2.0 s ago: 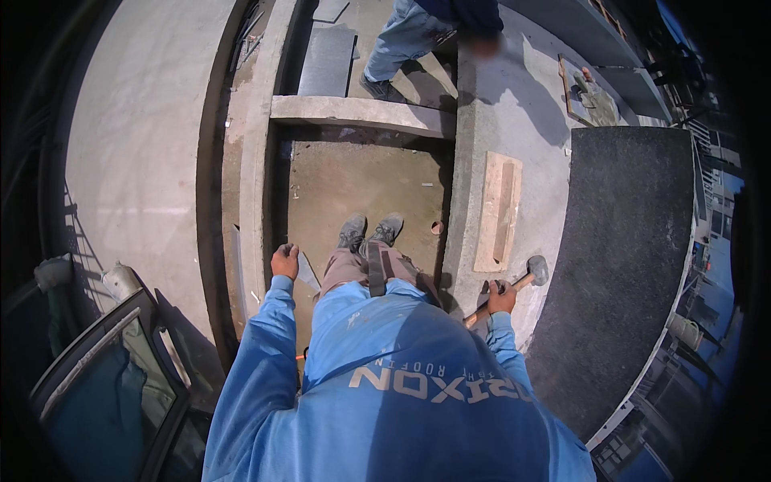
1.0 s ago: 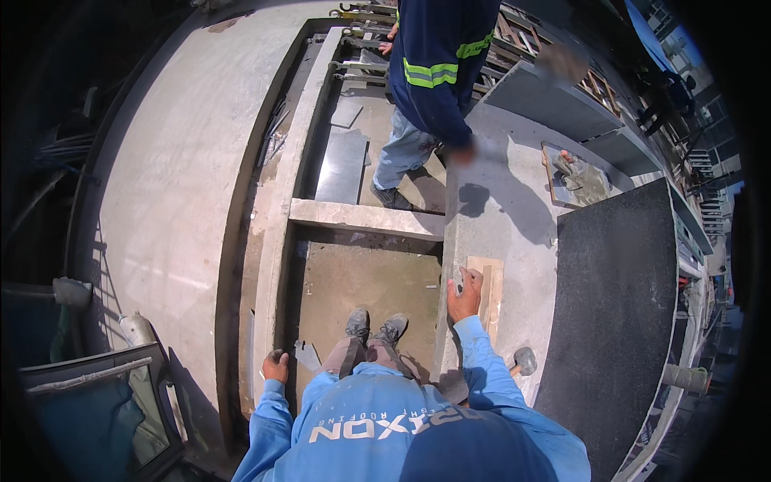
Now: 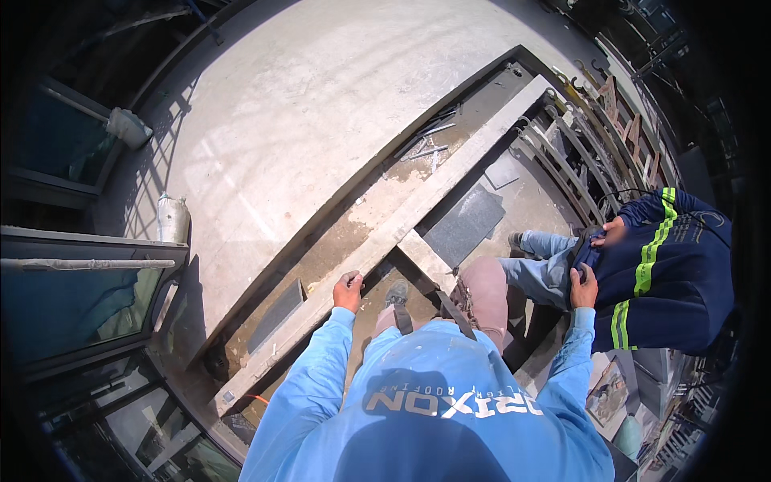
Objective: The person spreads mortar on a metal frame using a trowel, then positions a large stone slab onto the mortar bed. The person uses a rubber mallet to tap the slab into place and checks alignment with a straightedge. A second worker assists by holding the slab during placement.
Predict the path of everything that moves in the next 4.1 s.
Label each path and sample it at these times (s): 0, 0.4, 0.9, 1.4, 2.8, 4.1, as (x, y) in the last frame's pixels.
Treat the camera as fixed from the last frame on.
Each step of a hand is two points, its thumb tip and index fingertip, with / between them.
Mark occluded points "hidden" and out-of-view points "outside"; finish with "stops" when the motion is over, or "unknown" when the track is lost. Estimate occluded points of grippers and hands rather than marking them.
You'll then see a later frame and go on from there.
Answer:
left hand: (358, 277)/(357, 274) (363, 287)/(354, 290) (388, 179)/(384, 185) (373, 71)/(364, 74) outside outside
right hand: (574, 271)/(582, 265) (531, 249)/(537, 249) (548, 129)/(549, 134) outside outside outside

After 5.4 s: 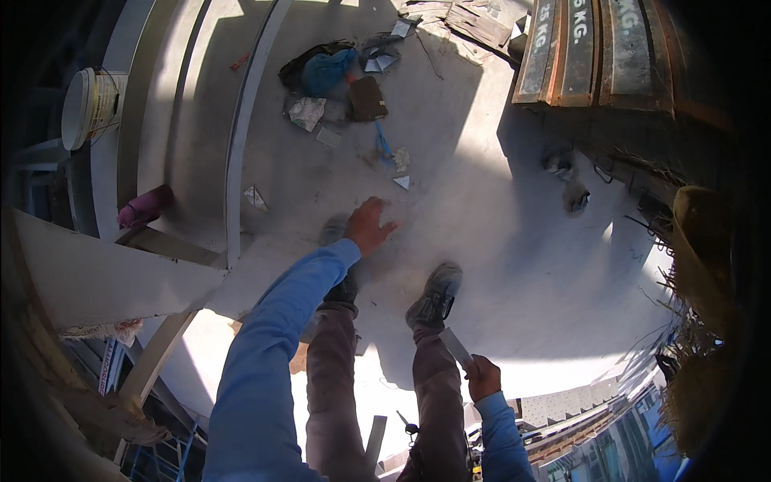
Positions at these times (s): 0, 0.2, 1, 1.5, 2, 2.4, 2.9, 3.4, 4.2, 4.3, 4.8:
long flat metal shim strip: (458, 351) (491, 369) (518, 361) (537, 355) outside outside outside outside outside outside outside
short grey metal shim piece: (328, 137) (328, 137) (331, 135) (395, 314) hidden hidden hidden hidden hidden hidden hidden
left hand: (399, 225)/(387, 206) (331, 148)/(310, 143) (328, 143)/(313, 133) (401, 301)/(397, 295) outside outside outside outside outside outside outside
right hand: (466, 363)/(467, 362) (491, 384)/(487, 387) (467, 453)/(468, 458) (534, 373)/(535, 368) outside outside outside outside outside outside outside

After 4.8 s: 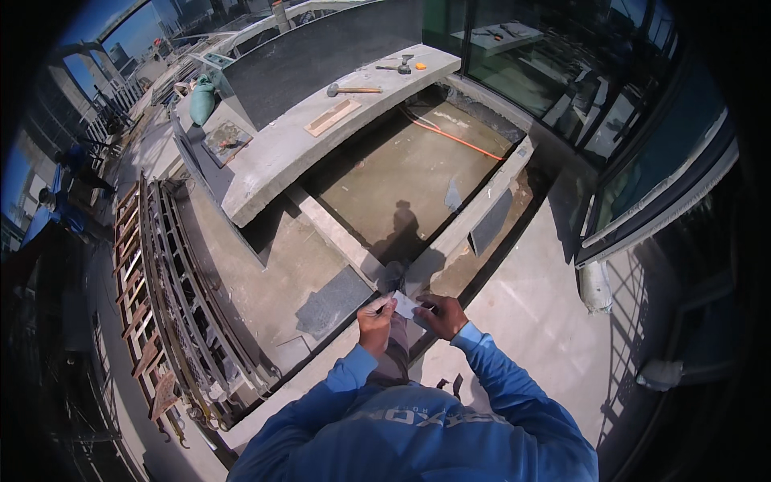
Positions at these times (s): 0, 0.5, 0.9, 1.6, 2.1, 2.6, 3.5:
long flat metal shim strip: (406, 306) (435, 144) (428, 103) (383, 80) (355, 85) stops
short grey metal shim piece: hidden hidden hidden (373, 77) (347, 97) (343, 86) hidden
left hand: (394, 303)/(396, 295) (429, 140)/(428, 136) (423, 101)/(421, 100) (375, 77)/(370, 78) (350, 95)/(349, 98) (346, 85)/(345, 88) (333, 18)/(335, 10)
right hand: (419, 312)/(420, 299) (444, 149)/(442, 150) (436, 103)/(437, 106) (385, 78)/(385, 78) (360, 85)/(359, 85) (355, 82)/(358, 79) (354, 82)/(359, 80)

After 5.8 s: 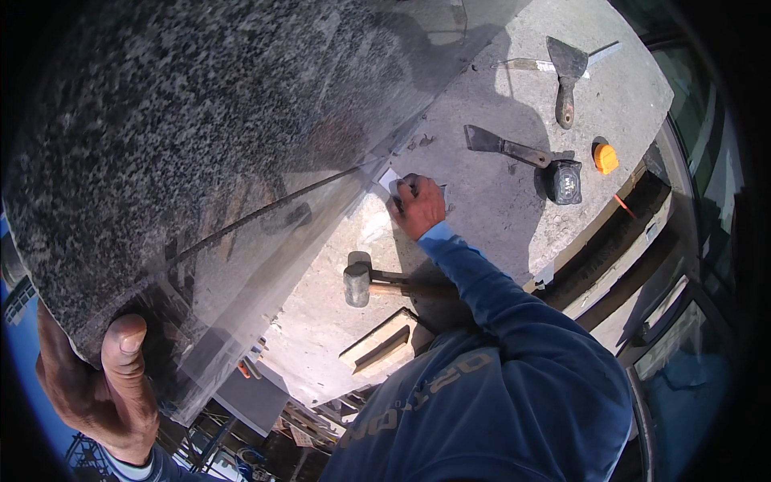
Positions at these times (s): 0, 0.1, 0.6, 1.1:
left hand: (117, 322)/(65, 261) (116, 328)/(66, 270) (120, 312)/(75, 258) (132, 307)/(89, 261)
right hand: (394, 204)/(398, 184) (391, 208)/(397, 189) (386, 192)/(390, 172) (393, 202)/(397, 179)

